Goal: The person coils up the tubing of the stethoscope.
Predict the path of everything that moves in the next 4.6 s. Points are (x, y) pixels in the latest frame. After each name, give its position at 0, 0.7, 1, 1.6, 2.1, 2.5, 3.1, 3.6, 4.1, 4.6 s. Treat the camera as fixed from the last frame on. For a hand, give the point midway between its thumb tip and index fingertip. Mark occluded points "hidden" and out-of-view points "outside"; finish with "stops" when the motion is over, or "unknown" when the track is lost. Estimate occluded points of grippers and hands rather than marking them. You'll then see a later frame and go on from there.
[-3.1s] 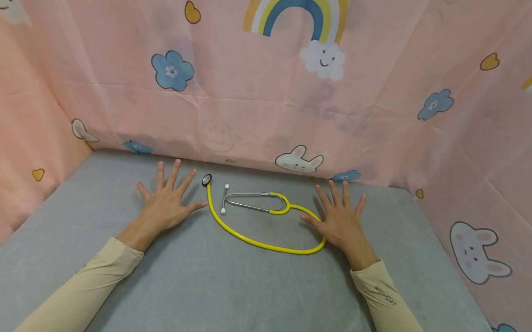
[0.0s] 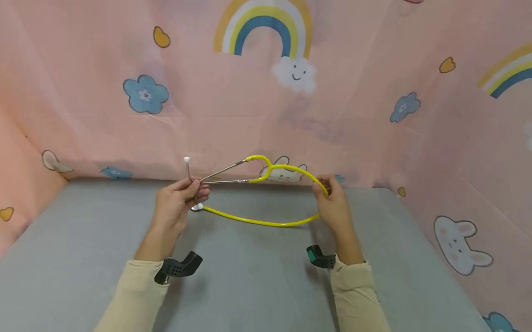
yellow stethoscope: (254, 181) (250, 178) (250, 186) (265, 211) (271, 212) (267, 194) (233, 172) (245, 195) (260, 219) (266, 214)
right hand: (325, 182) (289, 199) (282, 200) (276, 201) (267, 193) (256, 195) (242, 204) (260, 196) (275, 195) (277, 188)

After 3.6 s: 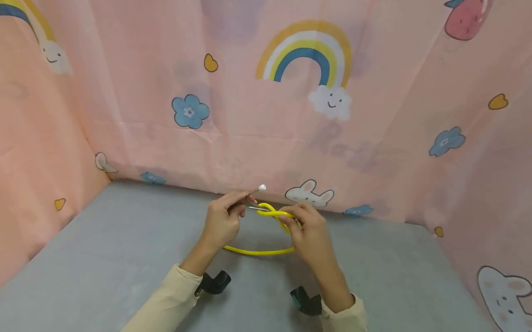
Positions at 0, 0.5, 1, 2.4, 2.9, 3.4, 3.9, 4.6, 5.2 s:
yellow stethoscope: (270, 212) (284, 239) (290, 235) (264, 205) (271, 220) (271, 219) (280, 228) stops
left hand: (257, 199) (269, 220) (282, 226) (264, 202) (270, 218) (270, 215) (270, 219) (275, 219) (273, 214)
right hand: (286, 216) (301, 216) (303, 209) (268, 224) (282, 219) (283, 214) (288, 214) (293, 209) (293, 208)

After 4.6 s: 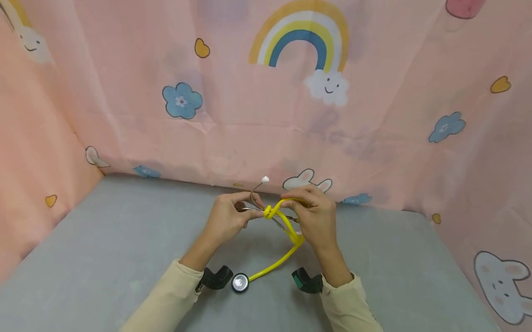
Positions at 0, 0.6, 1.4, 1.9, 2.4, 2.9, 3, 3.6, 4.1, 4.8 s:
yellow stethoscope: (279, 216) (280, 217) (273, 199) (253, 179) (244, 182) (261, 212) (265, 212) (274, 220) (282, 209) (269, 186)
left hand: (272, 211) (270, 206) (259, 191) (238, 178) (238, 178) (262, 199) (262, 203) (264, 212) (271, 203) (252, 180)
right hand: (290, 200) (290, 199) (290, 193) (259, 210) (246, 219) (277, 209) (282, 206) (295, 202) (305, 188) (290, 193)

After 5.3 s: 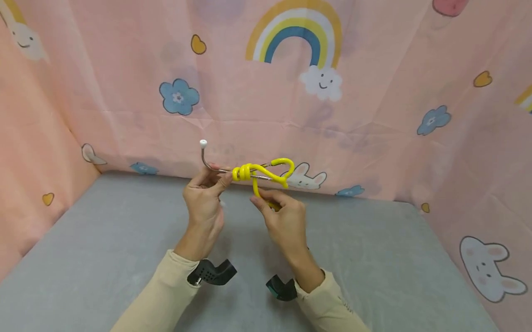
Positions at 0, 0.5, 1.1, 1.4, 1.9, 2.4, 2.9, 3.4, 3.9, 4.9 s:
yellow stethoscope: (251, 171) (265, 173) (266, 179) (259, 180) (263, 184) (256, 181) (252, 184) (274, 215) (264, 193) (239, 173)
left hand: (236, 168) (255, 173) (264, 180) (261, 180) (265, 183) (263, 181) (258, 185) (276, 215) (267, 195) (237, 174)
right hand: (263, 194) (271, 197) (274, 201) (268, 204) (268, 207) (267, 206) (270, 205) (288, 199) (282, 192) (252, 212)

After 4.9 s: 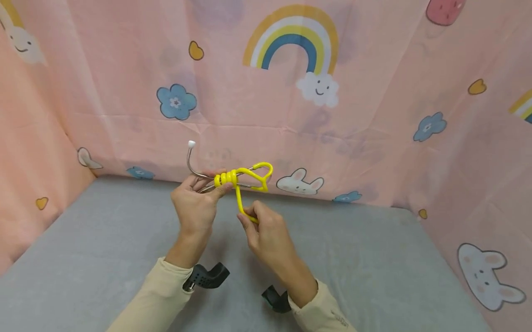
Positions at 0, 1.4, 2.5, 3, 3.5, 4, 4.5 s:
yellow stethoscope: (235, 177) (253, 191) (264, 215) (250, 186) (246, 183) (244, 181) (250, 182)
left hand: (234, 179) (258, 192) (264, 212) (252, 186) (247, 184) stops
right hand: (248, 217) (269, 221) (282, 203) (267, 201) (262, 213) (265, 213) (269, 209)

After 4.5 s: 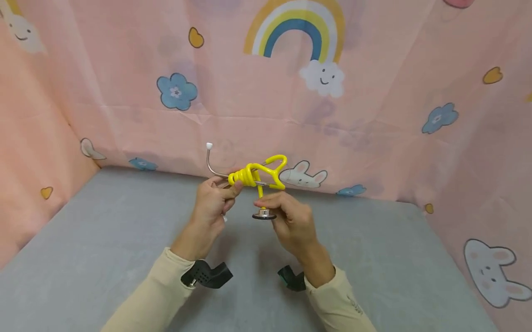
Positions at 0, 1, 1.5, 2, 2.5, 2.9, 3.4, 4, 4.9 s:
yellow stethoscope: (251, 175) (255, 178) (265, 181) (271, 182) (267, 184) (268, 184) (266, 184) (254, 189) (255, 211)
left hand: (249, 177) (255, 181) (266, 183) (271, 186) (267, 186) (260, 177) (256, 182) (246, 184) (247, 208)
right hand: (270, 203) (278, 191) (292, 187) (301, 184) (306, 174) (301, 178) (300, 180) (279, 196) (280, 211)

